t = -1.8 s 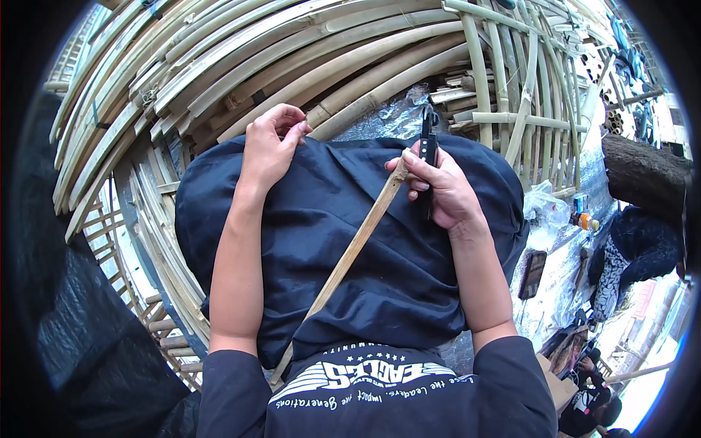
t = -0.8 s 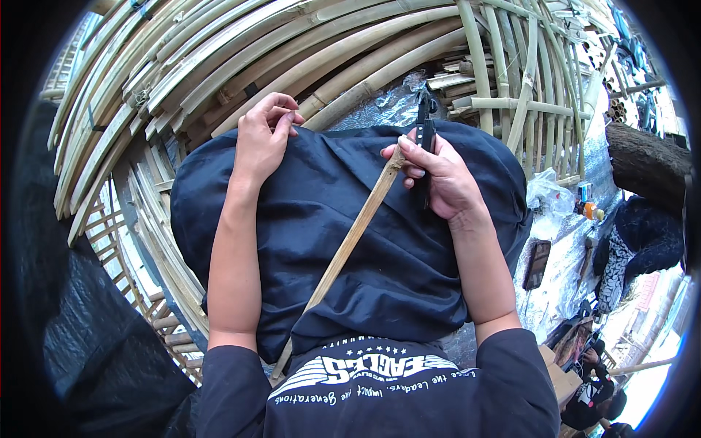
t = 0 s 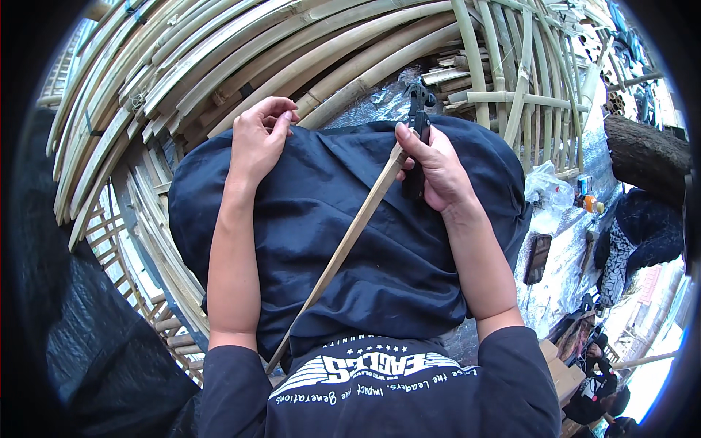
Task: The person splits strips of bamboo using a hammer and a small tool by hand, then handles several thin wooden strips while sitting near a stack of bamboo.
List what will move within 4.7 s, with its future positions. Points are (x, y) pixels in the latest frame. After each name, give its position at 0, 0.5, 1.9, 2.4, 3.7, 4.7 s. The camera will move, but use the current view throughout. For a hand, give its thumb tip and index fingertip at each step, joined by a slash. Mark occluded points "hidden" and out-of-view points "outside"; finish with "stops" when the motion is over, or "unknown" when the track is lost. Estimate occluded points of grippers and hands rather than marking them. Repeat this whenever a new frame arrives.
small metal nail: hidden hidden (382, 160) (381, 162) (365, 150) (392, 173)
left hand: (289, 112)/(294, 108) (295, 113)/(294, 106) (377, 156)/(372, 152) (377, 157)/(373, 156) (361, 145)/(357, 146) (386, 165)/(379, 165)

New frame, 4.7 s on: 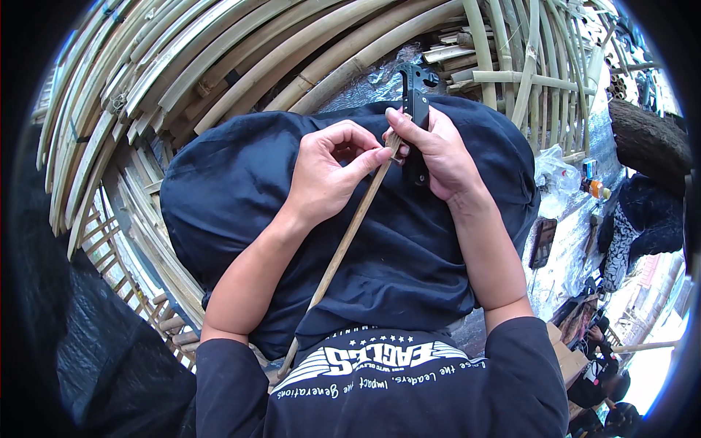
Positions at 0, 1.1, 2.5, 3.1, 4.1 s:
tan bamboo strip with a knot: (341, 250) (345, 265) (341, 269) (343, 258) (334, 269)
pale bamboo strip: (153, 186) (153, 186) (153, 186) (159, 184) (71, 185)
small metal nail: (395, 160) (394, 134) (388, 134) (383, 132) (376, 135)
left hand: (388, 152)/(381, 152) (380, 139)/(379, 138) (151, 175)/(149, 163) (158, 189)/(158, 180) (55, 263)/(47, 251)
right hand: (390, 112)/(394, 121) (400, 140)/(400, 121) (399, 139)/(398, 118) (398, 138)/(399, 120) (393, 138)/(396, 128)

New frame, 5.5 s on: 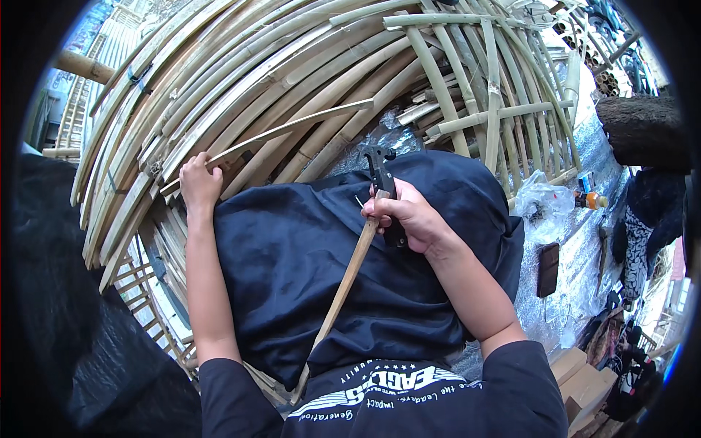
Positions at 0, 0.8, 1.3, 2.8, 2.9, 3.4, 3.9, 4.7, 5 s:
pale bamboo strip: (263, 136) (264, 141) (268, 146) (264, 143) (265, 145) (266, 148) (269, 150) (271, 150) (277, 155)
small metal nail: (359, 201) (365, 199) (365, 201) (365, 200) (365, 201) (365, 199) (366, 200) (372, 198) (373, 196)
left hand: (214, 167)/(208, 159) (219, 169)/(215, 161) (221, 171)/(216, 163) (214, 165)/(212, 152) (215, 165)/(213, 153) (217, 169)/(217, 156) (220, 172)/(218, 160) (222, 173)/(220, 161) (231, 173)/(227, 164)

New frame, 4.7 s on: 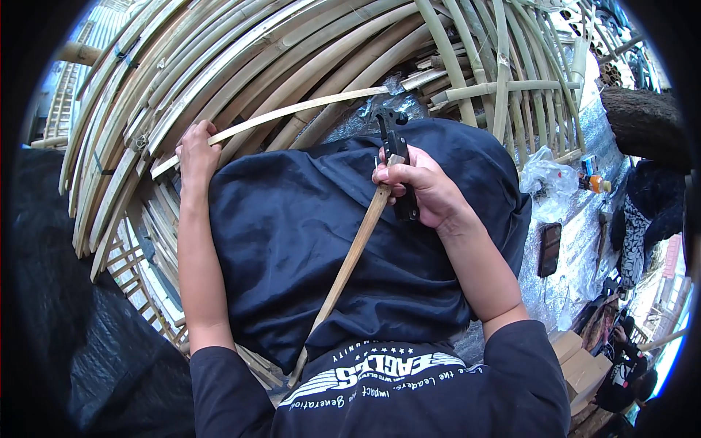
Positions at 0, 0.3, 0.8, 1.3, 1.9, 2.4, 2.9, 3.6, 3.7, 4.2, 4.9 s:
black multi-tool hammer: (396, 158) (398, 157) (398, 158) (399, 156) (406, 151) (407, 150) (406, 150) (405, 150) (405, 150) (406, 150) (465, 148)
tan bamboo strip with a knot: (346, 269) (346, 269) (346, 270) (348, 269) (351, 265) (351, 266) (351, 265) (352, 266) (352, 266) (352, 265) (385, 267)
pale bamboo strip: (264, 117) (269, 122) (265, 136) (275, 125) (275, 126) (276, 128) (275, 128) (275, 128) (276, 128) (277, 128) (251, 81)
small metal nail: (377, 163) (378, 162) (378, 163) (381, 163) (387, 157) (390, 156) (389, 157) (390, 156) (390, 156) (391, 156) (463, 169)
left hand: (211, 143)/(209, 131) (221, 143)/(217, 133) (229, 152)/(222, 141) (233, 152)/(223, 141) (233, 156)/(224, 144) (238, 160)/(226, 150) (237, 159)/(227, 149) (237, 158)/(227, 150) (237, 158)/(227, 150) (238, 156)/(228, 151) (170, 176)/(179, 177)
right hand: (381, 176)/(386, 158) (381, 175)/(386, 156) (382, 172)/(379, 155) (385, 175)/(388, 157) (393, 166)/(394, 153) (393, 165)/(391, 147) (393, 165)/(390, 148) (393, 165)/(390, 151) (393, 165)/(391, 150) (393, 164)/(392, 150) (443, 176)/(448, 141)

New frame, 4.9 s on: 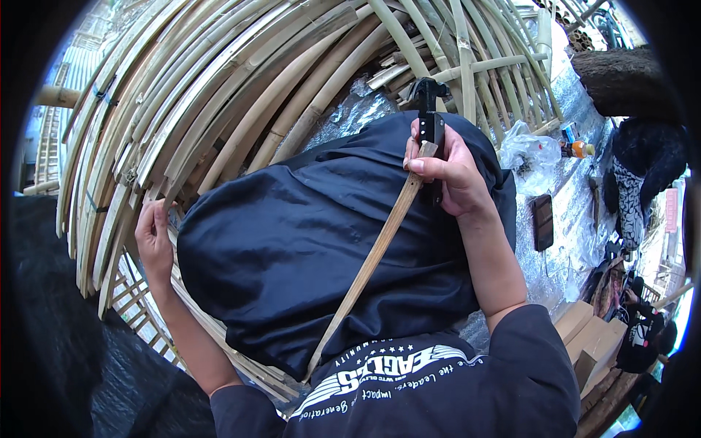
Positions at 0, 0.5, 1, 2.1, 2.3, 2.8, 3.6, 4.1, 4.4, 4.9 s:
black multi-tool hammer: (430, 134) (501, 143) (498, 147) (503, 143) (514, 146) (506, 158) (460, 136) (453, 136) stops
tan bamboo strip with a knot: (371, 261) (404, 270) (404, 270) (389, 286) (368, 293) (318, 256) (311, 268) stops
pale bamboo strip: (225, 104) (354, 248) (372, 292) (357, 311) (354, 306) (331, 254) (310, 259) (228, 207) (215, 232) (224, 214)
small metal nail: (434, 154) (484, 158) (481, 164) hidden hidden hidden hidden hidden hidden hidden
left hand: (161, 204)/(170, 205) (253, 259)/(245, 256) (322, 307)/(294, 297) (387, 319)/(390, 267) (375, 311)/(372, 262) (322, 277)/(308, 239) (315, 276)/(300, 257) (226, 242)/(219, 214) (224, 235)/(225, 209) (237, 216)/(237, 193)
right hand: (413, 163)/(415, 130) (478, 170)/(485, 139) (478, 173)/(486, 144) (492, 155)/(495, 134) (501, 156)/(505, 141) (484, 166)/(490, 159) (439, 143)/(446, 131) unknown

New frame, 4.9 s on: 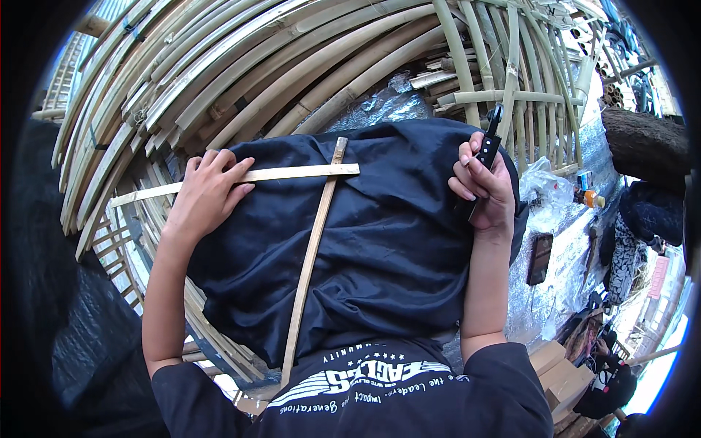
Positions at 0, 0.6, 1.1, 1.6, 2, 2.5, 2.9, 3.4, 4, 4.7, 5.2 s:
black multi-tool hammer: (486, 154) (488, 153) (491, 152) (480, 148) (364, 138) (335, 156) (335, 158) (326, 173) stops
tan bamboo strip with a knot: (309, 258) (309, 258) (312, 248) (299, 206) (288, 196) (296, 190) (301, 192) (299, 199) stops
pale bamboo strip: (232, 177) (233, 178) (258, 168) (251, 139) (240, 135) (254, 134) (245, 120) (236, 120) (239, 129) (228, 125) (228, 124)
left hand: (245, 182)/(251, 158) (325, 169)/(317, 160) (338, 176)/(347, 165) (324, 125)/(325, 99) (306, 110)/(312, 85) (315, 106)/(324, 87) (298, 100)/(301, 97) (290, 108)/(293, 102) (295, 110)/(300, 98) (289, 113)/(293, 101) (291, 113)/(294, 100)
right hand: (472, 161)/(477, 148) (475, 161)/(479, 148) (480, 163)/(482, 147) (461, 153)/(467, 139) (343, 154)/(330, 128) (318, 167)/(294, 152) (314, 176)/(293, 158) (300, 202)/(294, 160) (302, 200)/(297, 159) (301, 205)/(295, 161) (302, 207)/(300, 177)

